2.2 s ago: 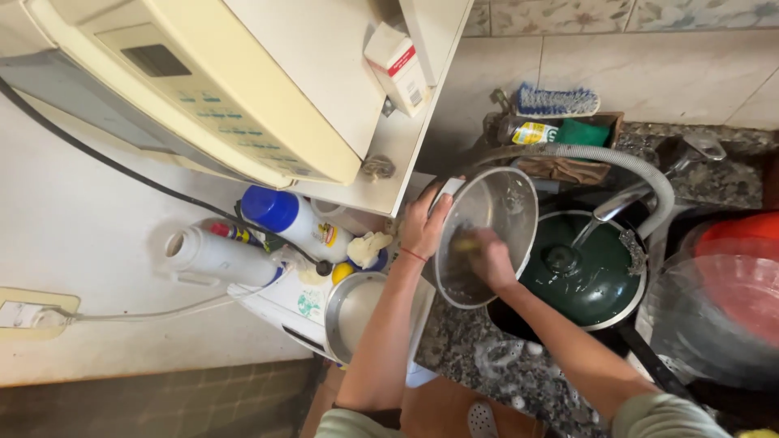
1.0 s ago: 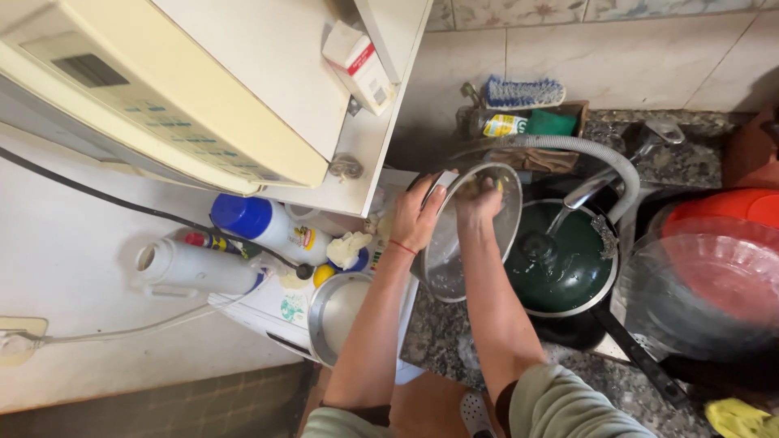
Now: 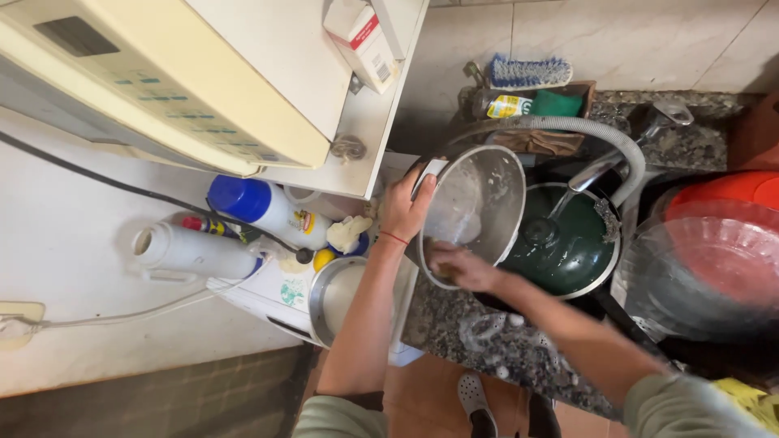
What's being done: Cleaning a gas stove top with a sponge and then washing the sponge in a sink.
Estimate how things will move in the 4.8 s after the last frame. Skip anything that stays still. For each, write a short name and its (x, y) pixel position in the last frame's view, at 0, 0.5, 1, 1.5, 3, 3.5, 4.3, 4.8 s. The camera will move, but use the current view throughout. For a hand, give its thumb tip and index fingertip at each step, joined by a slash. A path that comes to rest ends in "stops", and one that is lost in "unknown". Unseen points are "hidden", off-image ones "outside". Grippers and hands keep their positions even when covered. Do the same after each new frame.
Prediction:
metal pot with two handles: (470, 215) (473, 218) (450, 212) stops
yellow and green sponge: (442, 265) hidden hidden hidden (498, 153) (461, 257) (441, 247) (461, 240)
left hand: (431, 176)/(435, 162) (446, 197)/(447, 158) (443, 193)/(439, 167) (454, 193)/(453, 164) (465, 194)/(461, 162) (463, 194)/(458, 164) (451, 185)/(455, 167) (451, 185)/(454, 168)
right hand: (445, 268)/(433, 263) (435, 201)/(437, 188) (468, 197)/(458, 185) (425, 234)/(420, 225) (480, 185)/(475, 180) (472, 253)/(460, 242) (442, 252)/(438, 263) (433, 246)/(427, 232)

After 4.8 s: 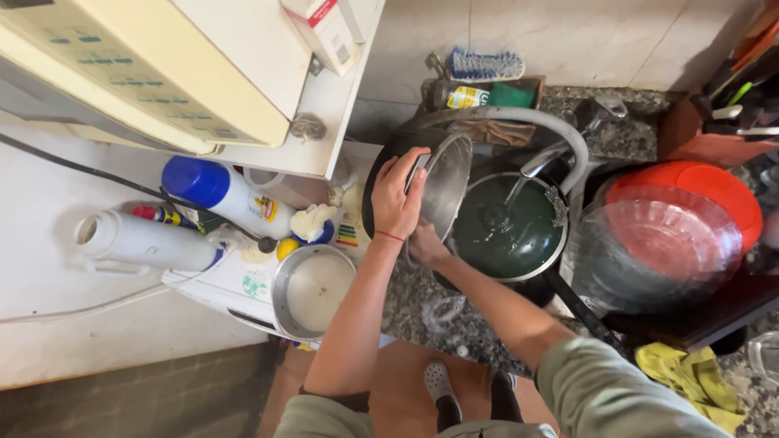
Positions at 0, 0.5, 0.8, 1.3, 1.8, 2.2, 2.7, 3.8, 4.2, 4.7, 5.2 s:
metal pot with two handles: (426, 197) (420, 200) (424, 202) (416, 215) (421, 235) (432, 245) (425, 239) (428, 238) (424, 246) (427, 243) (437, 242)
yellow and green sponge: (433, 229) (453, 221) (464, 217) (461, 227) (465, 178) (461, 186) (420, 249) stops
steel wool scourer: (556, 204) (556, 204) (556, 204) (556, 204) (556, 204) (556, 204) (556, 204) (520, 206) (485, 209) (488, 204) (494, 194)
left hand: (422, 169)/(425, 152) (422, 163)/(421, 144) (414, 165)/(416, 148) (405, 206)/(403, 183) (391, 299)/(364, 283) (416, 313)/(398, 301) (410, 260)/(403, 238) (375, 212)/(378, 190) (396, 196)/(398, 182) stops
right hand: (406, 235)/(399, 221) (409, 246)/(402, 235) (451, 217)/(471, 210) (442, 234)/(454, 226) (465, 191)/(475, 170) (473, 201)/(472, 179) (478, 204)/(484, 188) (525, 210)/(523, 194) (490, 216)/(484, 207) (497, 209)/(486, 203) (499, 202)/(493, 194)

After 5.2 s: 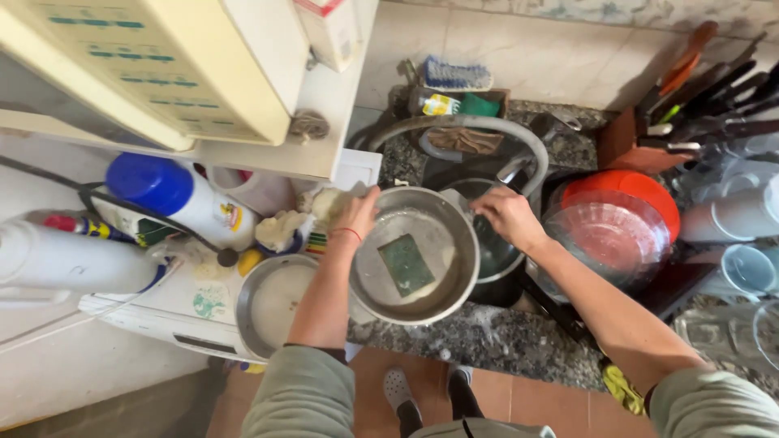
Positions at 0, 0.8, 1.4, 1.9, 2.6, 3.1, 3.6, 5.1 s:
metal pot with two handles: (411, 255) (413, 257) (418, 263) (414, 253) (414, 257) (416, 258) (427, 253) (435, 261)
steel wool scourer: (472, 208) (403, 191) (395, 191) (480, 219) (463, 198) (464, 195) (401, 189) (418, 212)
left hand: (374, 209)/(376, 194) (373, 211)/(372, 195) (380, 214)/(379, 200) (373, 208)/(374, 194) (373, 212)/(374, 198) (377, 211)/(376, 196) (362, 242)/(360, 225) (380, 210)/(386, 202)
right hand: (476, 215)/(470, 208) (411, 200)/(410, 189) (405, 199)/(398, 193) (481, 209)/(479, 200) (470, 204)/(465, 201) (466, 195)/(464, 191) (405, 195)/(398, 184) (416, 207)/(421, 208)

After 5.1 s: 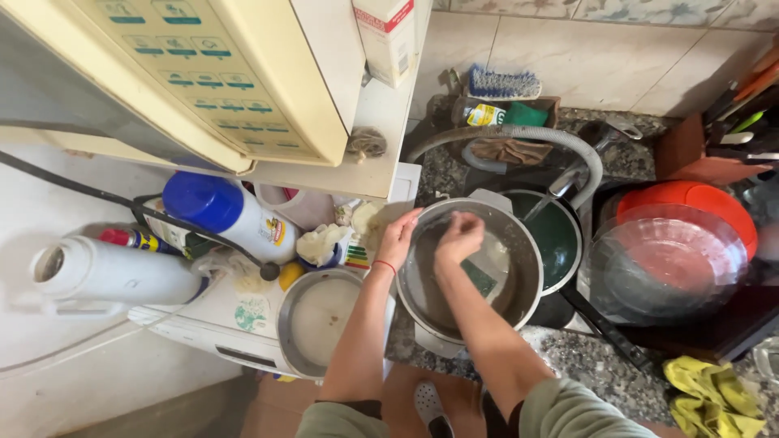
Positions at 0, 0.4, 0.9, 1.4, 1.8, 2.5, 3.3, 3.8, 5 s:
steel wool scourer: (453, 220) (423, 230) (446, 218) (408, 262) (468, 224) (450, 197) (423, 214) (479, 188) (580, 190)
left hand: (414, 218)/(420, 210) (415, 220)/(420, 209) (406, 229)/(411, 213) (410, 213)/(412, 205) (425, 219)/(422, 205) (425, 228)/(416, 211) (424, 226)/(421, 212) (419, 231)/(411, 213) (435, 223)/(428, 197)
right hand: (451, 215)/(455, 216) (439, 216)/(442, 218) (448, 209)/(452, 211) (403, 265)/(408, 259) (471, 216)/(476, 218) (456, 202)/(450, 194) (424, 207)/(423, 204) (484, 184)/(482, 182) (592, 170)/(612, 124)

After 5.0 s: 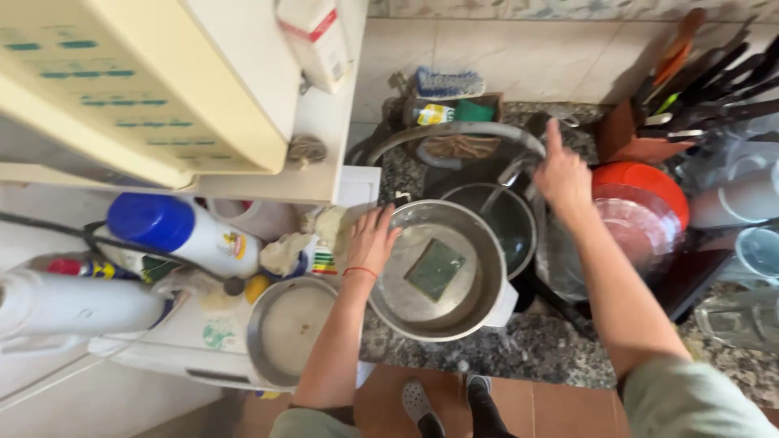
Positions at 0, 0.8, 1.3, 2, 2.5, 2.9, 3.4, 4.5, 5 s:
steel wool scourer: (533, 185) (468, 229) (399, 239) (422, 230) (414, 229) (421, 224) (394, 249) (402, 195) (392, 269)
left hand: (399, 229)/(389, 205) (385, 224)/(389, 214) (385, 235)/(387, 220) (385, 235)/(386, 222) (385, 235)/(386, 222) (384, 235)/(385, 222) (378, 228)/(381, 220) (356, 230)/(359, 226) (356, 220)/(361, 216)
right hand: (542, 164)/(555, 119) (462, 225)/(465, 219) (400, 233)/(401, 231) (420, 225)/(423, 226) (417, 222)/(422, 226) (422, 220)/(426, 223) (394, 253)/(389, 252) (402, 205)/(397, 201) (391, 264)/(383, 242)

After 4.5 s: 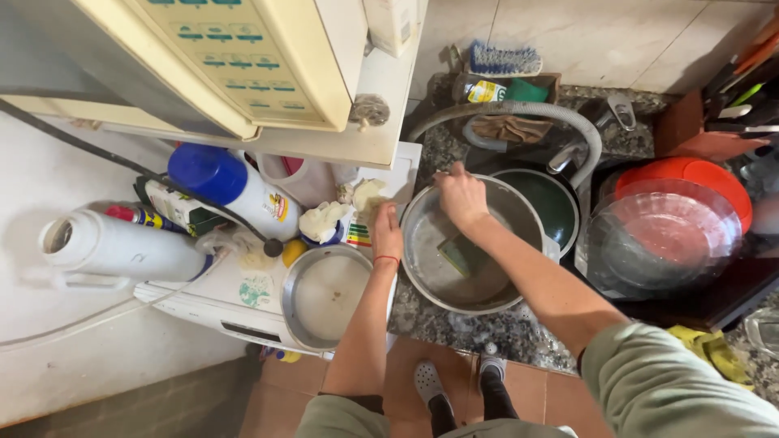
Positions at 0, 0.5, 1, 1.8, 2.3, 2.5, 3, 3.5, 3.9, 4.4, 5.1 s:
metal pot with two handles: (472, 243) (473, 248) (468, 252) (469, 259) (471, 254) (473, 256) (469, 251) (470, 249) (467, 244) (464, 247) (460, 243)
steel wool scourer: (443, 178) (428, 251) (501, 199) (465, 206) (438, 213) (433, 217) (416, 234) (423, 223) (444, 290) (413, 269) (406, 230)
left hand: (391, 209)/(394, 206) (394, 199)/(399, 195) (404, 228)/(401, 217) (400, 218)/(407, 210) (402, 214)/(410, 209) (398, 213)/(412, 209) (377, 213)/(408, 208) (405, 209)/(407, 208) (401, 205)/(402, 206) (365, 212)/(403, 203) (365, 209)/(400, 202)
right hand: (442, 188)/(436, 184) (428, 247)/(422, 224) (502, 204)/(504, 198) (457, 197)/(462, 195) (435, 205)/(434, 204) (429, 210)/(428, 211) (415, 229)/(412, 230) (422, 220)/(423, 218) (449, 292)/(444, 297) (414, 260)/(406, 258) (401, 234)/(400, 232)

